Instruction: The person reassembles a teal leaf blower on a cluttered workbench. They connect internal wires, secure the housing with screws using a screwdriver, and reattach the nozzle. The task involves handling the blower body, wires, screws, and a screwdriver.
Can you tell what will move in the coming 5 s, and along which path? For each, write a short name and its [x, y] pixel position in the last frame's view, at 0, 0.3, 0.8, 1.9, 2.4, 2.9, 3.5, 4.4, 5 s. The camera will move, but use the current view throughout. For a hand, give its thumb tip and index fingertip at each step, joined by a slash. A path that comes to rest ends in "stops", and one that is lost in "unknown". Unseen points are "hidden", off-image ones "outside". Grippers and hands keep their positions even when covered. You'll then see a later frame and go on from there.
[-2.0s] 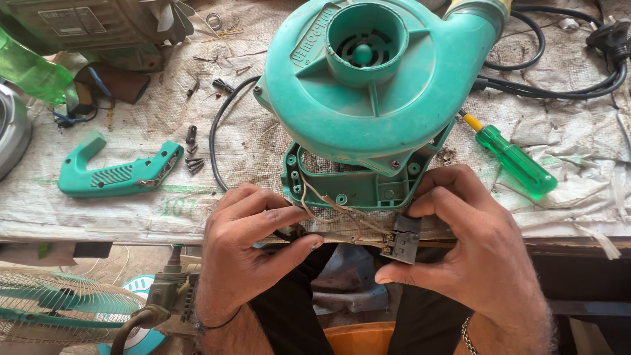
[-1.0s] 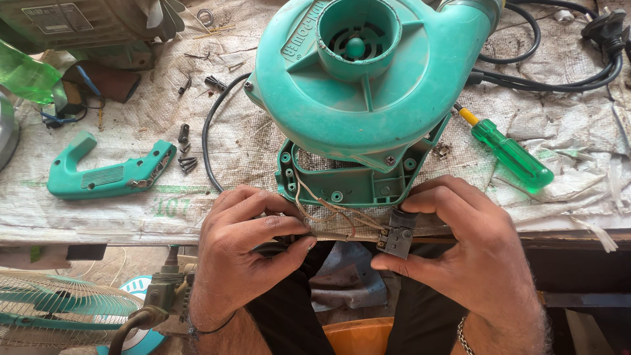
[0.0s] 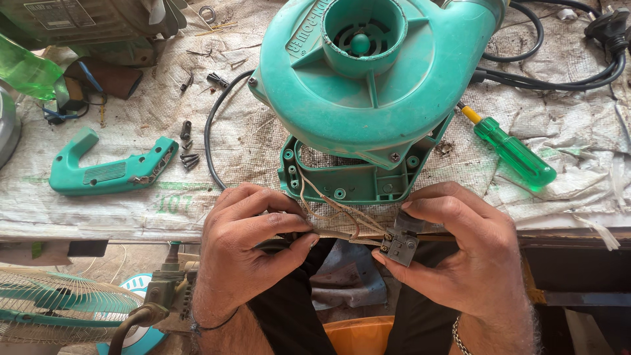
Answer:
black wired trigger switch: [404, 241] [407, 238] [415, 234] [472, 210] [477, 209] [471, 185] [497, 170] hidden hidden
left hand: [311, 238]/[302, 227] [313, 238]/[304, 226] [316, 236]/[308, 224] [344, 224]/[336, 211] [354, 223]/[344, 209] [366, 212]/[344, 197] [362, 180]/[357, 166] [314, 177]/[299, 181] [378, 201]/[356, 174]
right hand: [380, 252]/[407, 208] [381, 249]/[411, 211] [386, 247]/[423, 203] [425, 229]/[472, 178] [439, 246]/[493, 181] [446, 217]/[498, 151] [453, 197]/[491, 170] [376, 189]/[386, 175] [393, 175]/[402, 167]

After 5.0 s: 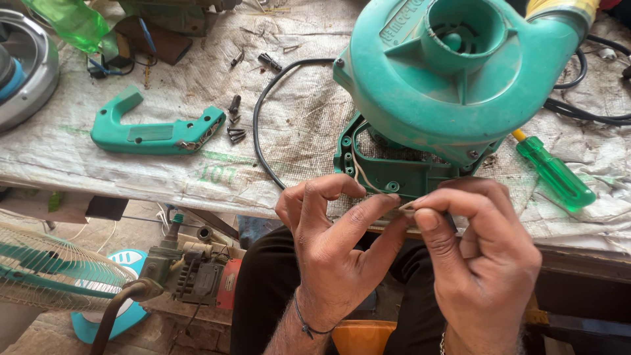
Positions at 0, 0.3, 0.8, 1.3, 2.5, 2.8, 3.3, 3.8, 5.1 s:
teal leaf blower: [445, 83] [445, 83] [445, 83] [445, 83] [284, 55] [328, 90] [355, 74] [395, 40] [472, 26]
black wired trigger switch: hidden hidden [480, 213] [480, 213] [294, 233] [265, 275] [282, 235] [322, 173] outside
left hand: [405, 221]/[393, 199] [396, 219]/[395, 202] [403, 213]/[399, 196] [425, 241]/[403, 138] [279, 167]/[273, 115] [271, 185]/[264, 127] [300, 152]/[309, 109] [323, 102]/[332, 40] outside
right hand: [421, 204]/[427, 198] [425, 198]/[434, 191] [544, 161]/[560, 159] [544, 155]/[569, 146] [502, 179]/[526, 168] [499, 179]/[523, 168] [510, 182]/[561, 160] [524, 170]/[573, 160] unknown

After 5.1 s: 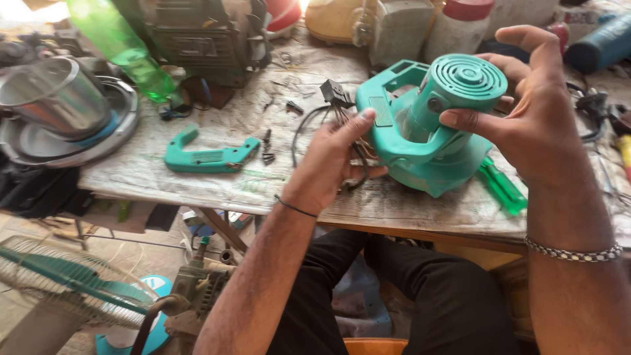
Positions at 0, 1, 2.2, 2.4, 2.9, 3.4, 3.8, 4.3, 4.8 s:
teal leaf blower: [436, 128] [442, 123] [408, 141] [410, 130] [411, 125] [412, 128] [412, 129] [415, 129] [422, 128]
orange-handled screwdriver: hidden outside [527, 175] [513, 155] [524, 132] [526, 133] [520, 119] stops
left hand: [367, 113]/[379, 123] [492, 112]/[512, 25] [465, 72]/[412, 49] [481, 53]/[410, 46] [443, 118]/[476, 50] [454, 113]/[478, 46] [452, 114]/[478, 47] [456, 111]/[482, 40] [466, 115]/outside
right hand: [439, 119]/[495, 29] outside [533, 178]/[535, 151] [520, 158]/[517, 135] [510, 135]/[528, 116] [509, 135]/[528, 113] [504, 125]/[524, 106] [505, 121]/[529, 103] [504, 126]/[528, 113]

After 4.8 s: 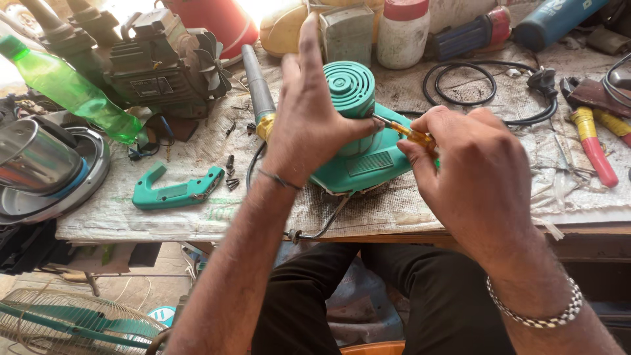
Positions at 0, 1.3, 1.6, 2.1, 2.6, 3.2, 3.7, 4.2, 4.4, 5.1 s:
orange-handled screwdriver: [412, 135] [419, 133] [423, 135] [422, 136] [442, 96] [418, 92] [406, 113] [401, 111] [405, 121] [385, 138]
left hand: [382, 134]/[314, 18] [374, 123]/[385, 106] [374, 124]/[380, 111] [373, 125]/[382, 109] [375, 123]/[383, 108] [373, 124]/[386, 78] [369, 127]/[384, 79] [369, 126]/[385, 79] [368, 129]/[384, 79] [367, 133]/[386, 74]
right hand: [400, 144]/[418, 131] [408, 136]/[421, 125] [403, 138]/[418, 122] [414, 141]/[418, 125] [412, 125]/[421, 106] [384, 124]/[385, 110] [377, 120]/[384, 97] [381, 121]/[386, 107] [377, 122]/[383, 101] [381, 118]/[381, 110]

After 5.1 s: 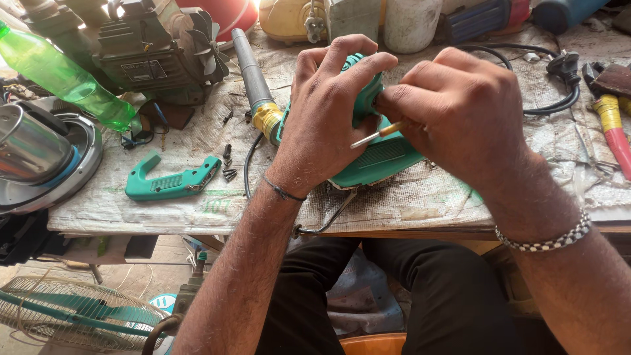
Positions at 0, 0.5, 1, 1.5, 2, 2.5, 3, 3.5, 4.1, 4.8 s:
teal leaf blower: [367, 143] [365, 144] [368, 143] [369, 139] [369, 138] [363, 138] [348, 131] [355, 134] [362, 126] [361, 124]
orange-handled screwdriver: [388, 130] [403, 117] [401, 114] [448, 107] [474, 88] [489, 89] [468, 147] [481, 158] [512, 160] [493, 171]
carbon brush with spring: [378, 101] [378, 101] [384, 100] [393, 103] [414, 101] [439, 95] [437, 118] [436, 140] [461, 144] hidden
left hand: [370, 124]/[391, 60] [367, 121]/[391, 62] [369, 123]/[393, 65] [370, 121]/[392, 63] [379, 123]/[389, 65] [374, 121]/[393, 70] [361, 121]/[375, 78] [347, 121]/[363, 78] [348, 121]/[364, 75] [348, 115]/[364, 70]
right hand: [384, 108]/[384, 100] [394, 123]/[392, 99] [386, 115]/[391, 90] [410, 115]/[417, 95] [426, 114]/[425, 103] [446, 108]/[437, 110] [445, 155]/[457, 148] [446, 152]/[466, 139] [469, 147]/[473, 138] [477, 160]/[482, 154]

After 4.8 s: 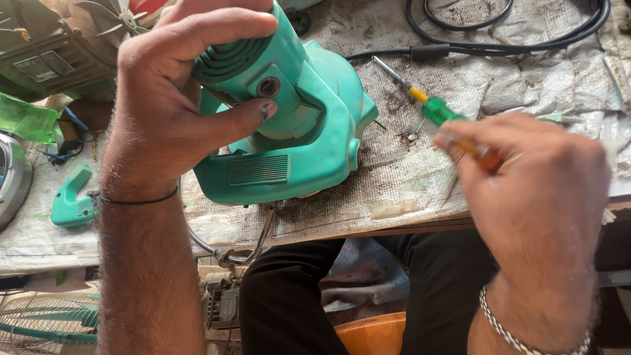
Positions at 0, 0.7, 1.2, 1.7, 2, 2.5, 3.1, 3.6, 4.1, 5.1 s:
teal leaf blower: [281, 116] [280, 110] [266, 80] [234, 46] [230, 48] [281, 135] [309, 134] [282, 71] [290, 72] [293, 73]
black wired trigger switch: hidden hidden hidden hidden [267, 205] hidden hidden [233, 171] [233, 159] [236, 159]
orange-handled screwdriver: [470, 148] [467, 123] [498, 116] [491, 119] [514, 116] [605, 98] [567, 98] [561, 97] [488, 120] [359, 38]
left hand: [268, 104]/[262, 43] [260, 99]/outside [287, 95]/outside [262, 79]/outside [234, 91]/outside [257, 169]/[271, 12] [286, 183]/[315, 16] [254, 84]/outside [312, 56]/outside [327, 50]/[309, 13]
right hand: [450, 136]/[456, 128] [436, 113]/[457, 101] [453, 106]/[472, 95] [450, 109]/[471, 96] [463, 100]/[476, 92] [531, 97]/[549, 70] [523, 110]/[531, 84] [523, 110]/[532, 93] [459, 105]/[503, 67] [370, 61]/[367, 20]

